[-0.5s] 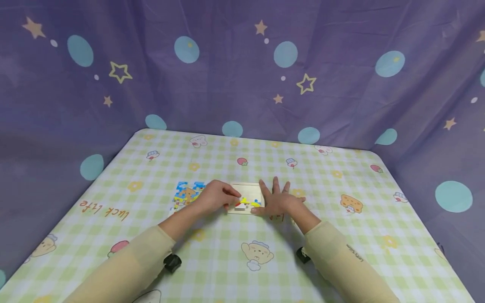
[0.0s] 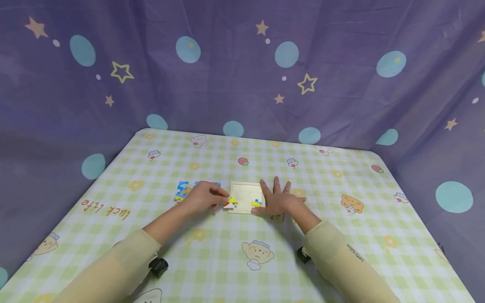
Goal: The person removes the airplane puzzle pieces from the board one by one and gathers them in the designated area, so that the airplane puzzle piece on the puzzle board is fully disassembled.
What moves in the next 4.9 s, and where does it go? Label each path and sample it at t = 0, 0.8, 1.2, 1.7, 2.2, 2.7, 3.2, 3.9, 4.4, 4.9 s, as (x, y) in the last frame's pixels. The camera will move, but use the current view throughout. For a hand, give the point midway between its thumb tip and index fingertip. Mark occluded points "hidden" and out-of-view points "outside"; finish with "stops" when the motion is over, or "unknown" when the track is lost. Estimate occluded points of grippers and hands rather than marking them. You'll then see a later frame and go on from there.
yellow, red and white puzzle piece: (230, 203) (208, 202) (201, 206) (197, 211) stops
left hand: (223, 199) (201, 197) (195, 202) (191, 207) (189, 205) (190, 199) (197, 197) (214, 195) (227, 194) (236, 194)

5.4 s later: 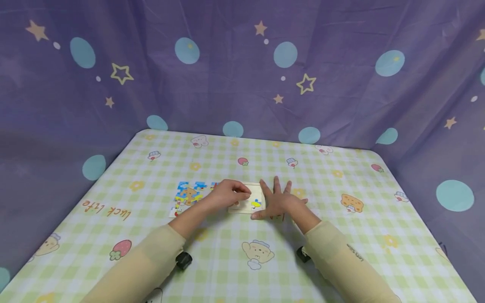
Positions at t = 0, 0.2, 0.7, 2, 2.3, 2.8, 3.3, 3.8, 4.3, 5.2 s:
yellow, blue and white corner puzzle piece: (256, 204) (256, 204) (256, 204) (257, 204) (257, 203) (256, 201) (248, 203) (235, 204) (222, 206) (213, 213)
left hand: (245, 195) (249, 196) (248, 203) (250, 202) (251, 201) (248, 200) (242, 201) (229, 202) (215, 203) (207, 210)

